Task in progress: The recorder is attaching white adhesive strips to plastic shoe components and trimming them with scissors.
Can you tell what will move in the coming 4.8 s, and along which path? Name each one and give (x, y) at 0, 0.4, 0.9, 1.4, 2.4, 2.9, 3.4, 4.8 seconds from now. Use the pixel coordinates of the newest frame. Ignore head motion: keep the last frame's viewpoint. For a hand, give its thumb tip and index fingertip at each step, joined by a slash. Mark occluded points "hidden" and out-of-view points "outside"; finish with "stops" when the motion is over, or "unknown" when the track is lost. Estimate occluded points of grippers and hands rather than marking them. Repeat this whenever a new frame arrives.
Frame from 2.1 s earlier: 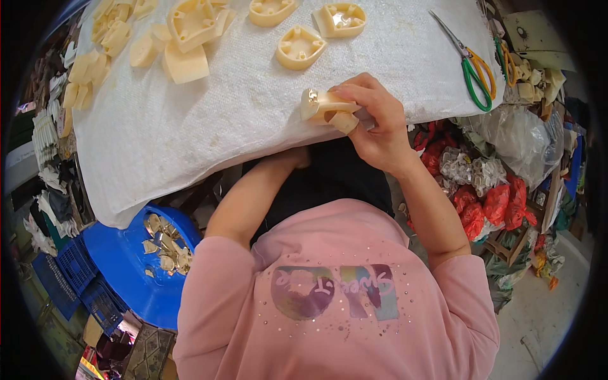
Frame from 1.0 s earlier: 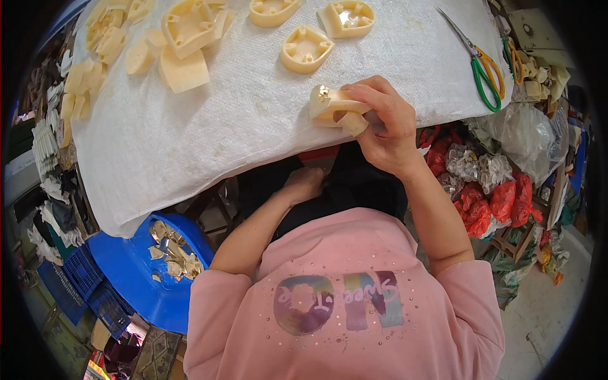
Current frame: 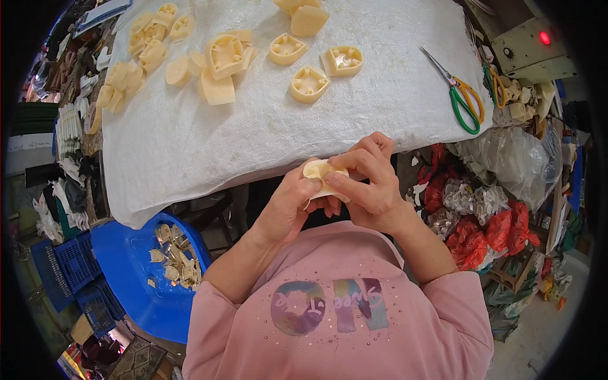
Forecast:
cream plastic shoe heel with gold trim: (321, 179) (329, 176) (326, 193) (326, 204) (330, 184) (334, 182) (332, 178) (339, 193)
left hand: (313, 179)/(339, 170) (307, 185)/(309, 170) (316, 191)/(312, 178) (319, 185)/(312, 185) (319, 204)/(322, 205) (330, 202)/(327, 209) (330, 189)/(333, 187) (331, 204)/(335, 206)
right hand: (334, 194)/(324, 181) (339, 184)/(334, 168) (338, 199)/(330, 178) (343, 203)/(326, 191) (373, 161)/(354, 155) (365, 172)/(346, 173) (355, 163)/(344, 160) (346, 203)/(325, 164)

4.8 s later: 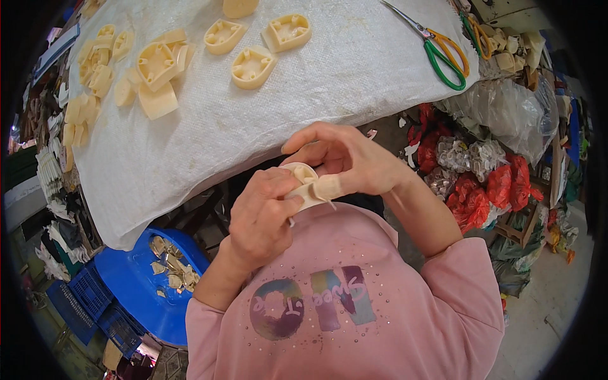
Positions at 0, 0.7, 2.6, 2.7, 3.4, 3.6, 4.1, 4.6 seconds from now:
cream plastic shoe heel with gold trim: (303, 184) (295, 179) (280, 188) (280, 187) (298, 193) (294, 185) (280, 172) (278, 173)
left hand: (298, 196)/(299, 200) (293, 179)/(277, 174) (259, 163)/(279, 137) (261, 165)/(279, 137) (270, 163)/(283, 126) (264, 151)/(263, 122) (248, 156)/(259, 125) (237, 160)/(260, 122)
right hand: (311, 195)/(283, 153) (304, 162)/(296, 151) (286, 216)/(280, 142) (286, 215)/(281, 140) (286, 172)/(274, 162) (287, 167)/(271, 151) (296, 164)/(270, 128) (288, 194)/(269, 135)

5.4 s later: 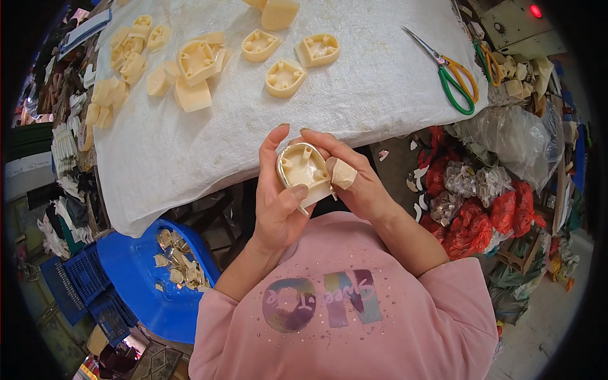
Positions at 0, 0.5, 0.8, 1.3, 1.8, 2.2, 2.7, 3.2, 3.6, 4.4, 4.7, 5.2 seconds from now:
cream plastic shoe heel with gold trim: (304, 172) (293, 168) (320, 152) (314, 174) (314, 165) (312, 162) (307, 154) (327, 156) (321, 170) (319, 171) (307, 156) (287, 129)
left hand: (296, 184)/(287, 127) (274, 174)/(269, 122) (332, 193)/(283, 126) (311, 192)/(295, 149) (326, 170)/(297, 149) (323, 172)/(306, 139) (330, 171)/(294, 130) (293, 173)/(295, 168) (303, 182)/(297, 180) (306, 180)/(304, 183) (293, 170)/(298, 172) (279, 154)/(290, 143)
right hand: (325, 163)/(303, 133) (314, 176)/(312, 124) (335, 149)/(324, 122) (319, 152)/(318, 155) (325, 139)/(309, 129) (329, 151)/(313, 121) (320, 160)/(313, 117) (340, 132)/(319, 130) (331, 138)/(309, 149) (349, 151)/(319, 128) (340, 169)/(321, 139) (458, 88)/(455, 66)

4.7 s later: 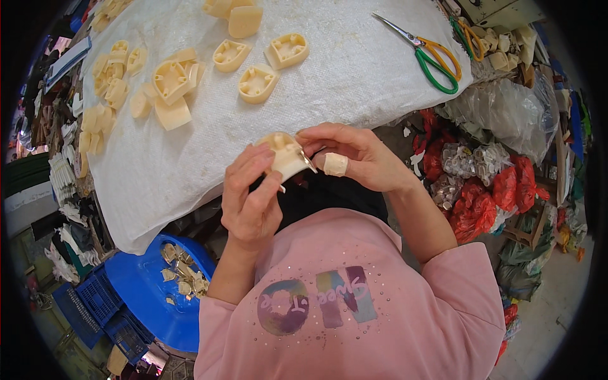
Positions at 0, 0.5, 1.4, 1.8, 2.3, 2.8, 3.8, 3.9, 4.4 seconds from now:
cream plastic shoe heel with gold trim: (285, 158) (266, 134) (263, 136) (263, 137) (263, 137) (261, 129) (260, 134) (260, 133) (261, 128)
scissors with green and yellow handles: (423, 49) (422, 49) (340, 160) (335, 157) (333, 159) (367, 147) (355, 130) (354, 130) (384, 94)
left hand: (273, 174)/(276, 175) (262, 159)/(269, 147) (258, 159)/(256, 144) (258, 160)/(256, 146) (258, 160)/(256, 144) (249, 151)/(251, 136) (252, 153)/(251, 139) (250, 153)/(251, 140) (250, 151)/(250, 135)
right hand: (320, 167)/(298, 140) (438, 68)/(432, 46) (334, 183)/(327, 172) (327, 177)/(322, 169) (321, 174)/(325, 182) (365, 173)/(361, 136) (366, 142)/(360, 122) (365, 141)/(355, 121) (387, 125)/(377, 84)

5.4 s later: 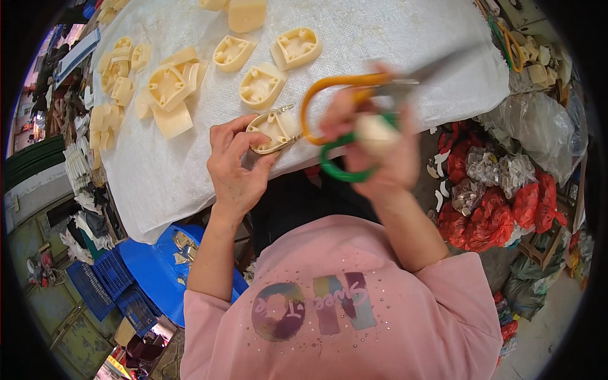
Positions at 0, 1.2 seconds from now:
scissors with green and yellow handles: (380, 100) (348, 78)
right hand: (369, 126)/(369, 61) (329, 98)/(336, 45)

